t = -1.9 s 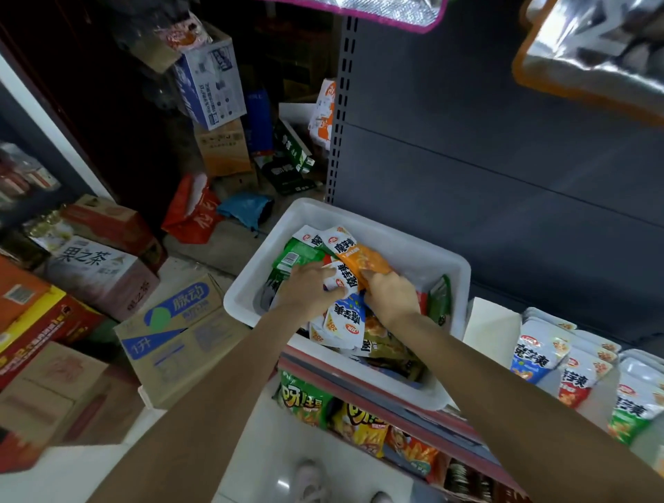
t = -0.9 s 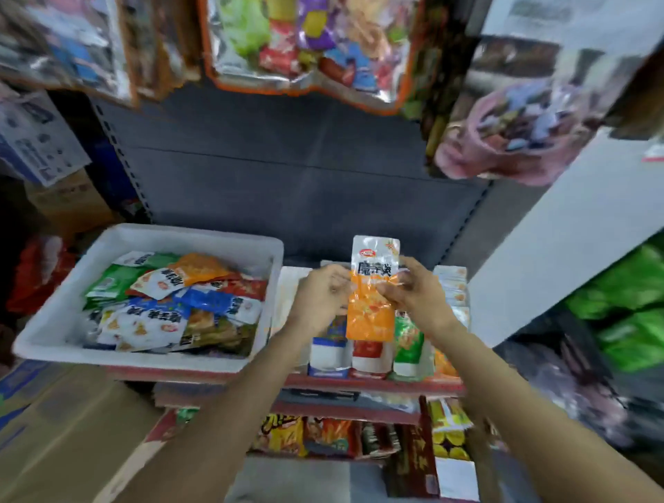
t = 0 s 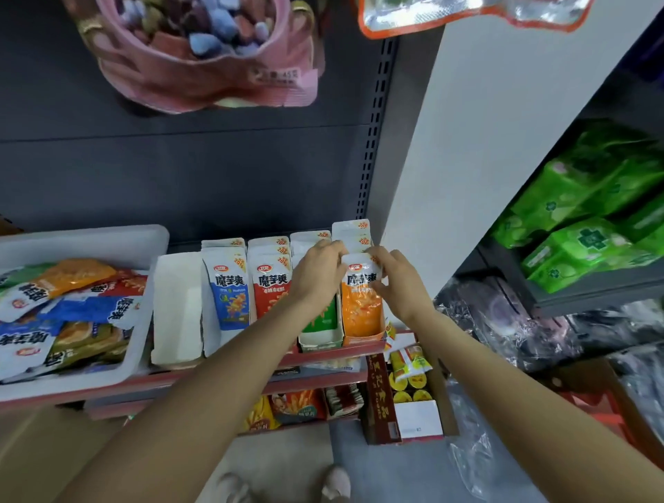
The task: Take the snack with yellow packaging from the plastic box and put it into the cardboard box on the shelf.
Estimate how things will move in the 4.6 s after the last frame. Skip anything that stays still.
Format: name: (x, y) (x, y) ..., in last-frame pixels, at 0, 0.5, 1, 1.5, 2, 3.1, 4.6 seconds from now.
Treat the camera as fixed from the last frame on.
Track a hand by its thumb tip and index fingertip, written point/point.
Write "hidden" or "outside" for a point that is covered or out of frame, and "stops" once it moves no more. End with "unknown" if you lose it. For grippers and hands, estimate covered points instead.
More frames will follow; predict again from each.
orange snack packet: (56, 286) (56, 286) (56, 286) (56, 286) (25, 288) (235, 279) (360, 300)
left hand: (344, 260)/(345, 252) (330, 259)/(335, 247) (54, 291)/(63, 283) outside outside (214, 282)/(206, 255) (346, 274)/(346, 255)
right hand: (371, 279)/(364, 251) (356, 273)/(354, 245) (116, 298)/(107, 296) (14, 325)/(28, 279) outside (237, 277)/(228, 251) (369, 281)/(369, 256)

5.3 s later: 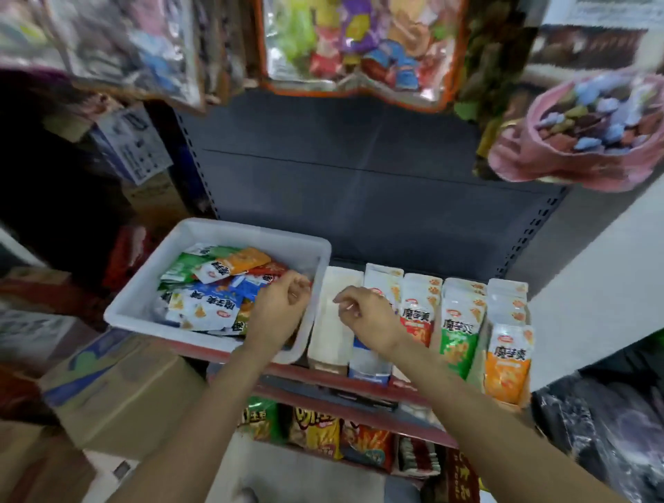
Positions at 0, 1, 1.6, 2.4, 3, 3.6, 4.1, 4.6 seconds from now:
orange snack packet: (232, 264) (216, 267) (229, 266) (457, 328) (507, 362) (504, 371) stops
blue snack packet: (252, 285) (252, 285) (252, 285) (252, 285) (252, 285) (252, 285) (252, 285) (238, 292)
left hand: (306, 289)/(309, 285) (175, 262)/(181, 251) (200, 254)/(201, 256) (444, 310)/(440, 302) (508, 330)/(506, 322) (502, 332)/(500, 325) (281, 287)/(285, 284) (216, 323)/(227, 291)
right hand: (345, 308)/(334, 303) (207, 283)/(210, 260) (219, 263)/(214, 256) (470, 318)/(474, 323) (526, 357)/(550, 371) (525, 346)/(531, 325) (328, 303)/(324, 294) (237, 300)/(249, 280)

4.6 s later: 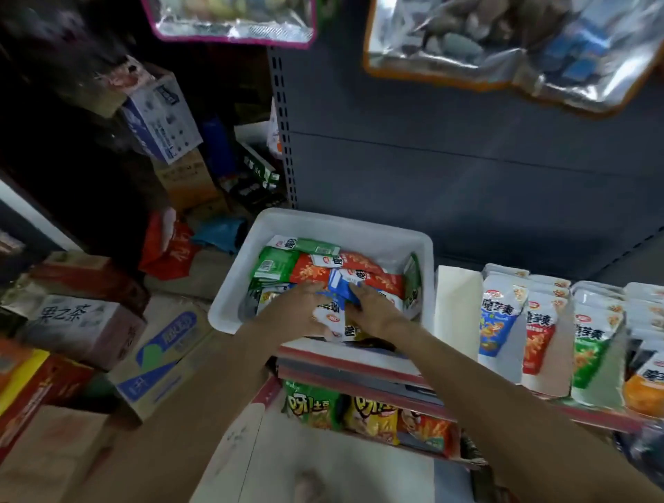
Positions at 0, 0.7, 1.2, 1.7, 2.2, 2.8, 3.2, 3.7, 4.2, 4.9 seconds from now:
blue snack packet: (341, 292) (363, 275) (488, 295) (531, 300) (508, 320) (508, 326) stops
blue snack packet: hidden hidden (376, 290) (376, 290) (376, 290) (376, 290) (357, 289) (372, 298) (467, 281) (553, 290)
left hand: (330, 329)/(331, 292) (346, 245)/(336, 230) (481, 258)/(480, 280) (504, 278)/(510, 276) (486, 282)/(489, 276) (403, 279)/(403, 277) (338, 307)/(330, 276) (357, 282)/(348, 283) (429, 288)/(430, 289) (438, 302)/(441, 263)
right hand: (345, 302)/(349, 279) (366, 272)/(363, 276) (487, 297)/(484, 263) (534, 299)/(558, 314) (520, 300)/(518, 288) (448, 294)/(438, 280) (375, 308)/(374, 300) (392, 288)/(383, 286) (492, 269)/(496, 268) (558, 268)/(562, 271)

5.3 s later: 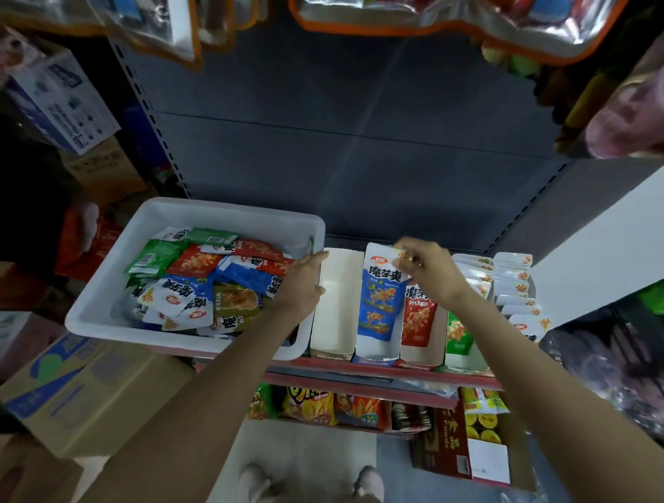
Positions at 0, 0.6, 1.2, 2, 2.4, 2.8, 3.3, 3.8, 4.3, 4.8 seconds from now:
blue snack packet: (382, 291) (374, 313) (375, 308) (375, 308) (375, 308) (375, 308) hidden hidden hidden hidden
blue snack packet: (249, 277) (249, 277) (260, 280) (276, 259) (363, 256) (394, 272) (379, 310) stops
golden yellow snack packet: (237, 300) (237, 300) (237, 300) (237, 300) (237, 300) (237, 300) (237, 300) (237, 300) (226, 300) (276, 259)
left hand: (322, 283)/(324, 244) (320, 282)/(323, 250) (226, 283)/(223, 266) (228, 272)/(231, 269) (316, 269)/(322, 273) (320, 302)/(319, 252) (323, 302)/(319, 253) (250, 292)/(245, 265) (217, 312)/(212, 286) (274, 259)/(275, 258)
right hand: (394, 257)/(392, 258) (367, 278)/(363, 261) (263, 296)/(265, 289) (278, 266)/(301, 217) (375, 255)/(382, 264) (408, 269)/(406, 256) (401, 294)/(387, 268) (288, 283)/(280, 275) (236, 330)/(255, 295) (280, 298)/(307, 264)

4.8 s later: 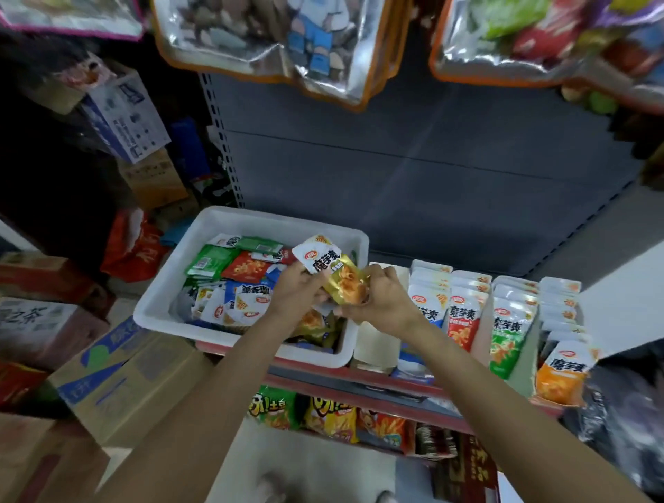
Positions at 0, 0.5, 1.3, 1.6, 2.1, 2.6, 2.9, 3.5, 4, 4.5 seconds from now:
golden yellow snack packet: (332, 270) (403, 278) (383, 287) stops
blue snack packet: (247, 302) (247, 302) (247, 302) (247, 302) (263, 314) (273, 289) (321, 287) (455, 286) (431, 328) (426, 343)
left hand: (329, 269)/(329, 269) (365, 294)/(360, 269) (360, 314)/(357, 297) (359, 304)/(352, 283) (250, 310)/(256, 295) (251, 290)/(249, 288) (323, 266)/(329, 265) (368, 309)/(368, 268) (363, 310)/(367, 265) (363, 306)/(364, 271)
right hand: (334, 307)/(357, 276) (421, 267)/(424, 260) (412, 275)/(394, 250) (392, 269)/(385, 237) (277, 325)/(267, 292) (274, 309)/(282, 268) (317, 286)/(322, 255) (466, 283)/(464, 278) (446, 305)/(429, 288) (413, 302)/(402, 290)

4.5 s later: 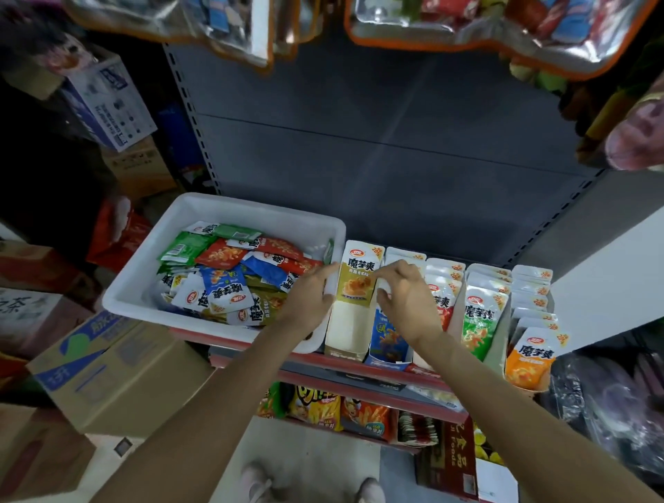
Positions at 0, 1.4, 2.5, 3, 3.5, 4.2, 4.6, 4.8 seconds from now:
blue snack packet: (225, 288) (389, 257) (390, 321) stops
golden yellow snack packet: (257, 309) (257, 309) (257, 309) (257, 308) (305, 247) (356, 266) (358, 276) (355, 273)
left hand: (333, 292)/(335, 258) (340, 275)/(340, 256) (307, 292)/(314, 269) (243, 312)/(231, 300) (287, 235)/(276, 216) (332, 297)/(334, 264) stops
right hand: (382, 288)/(372, 276) (403, 249)/(403, 243) (350, 286)/(341, 265) (263, 324)/(262, 293) (322, 239)/(328, 249) (375, 249)/(378, 254) (370, 253)/(371, 258) (372, 260)/(366, 252)

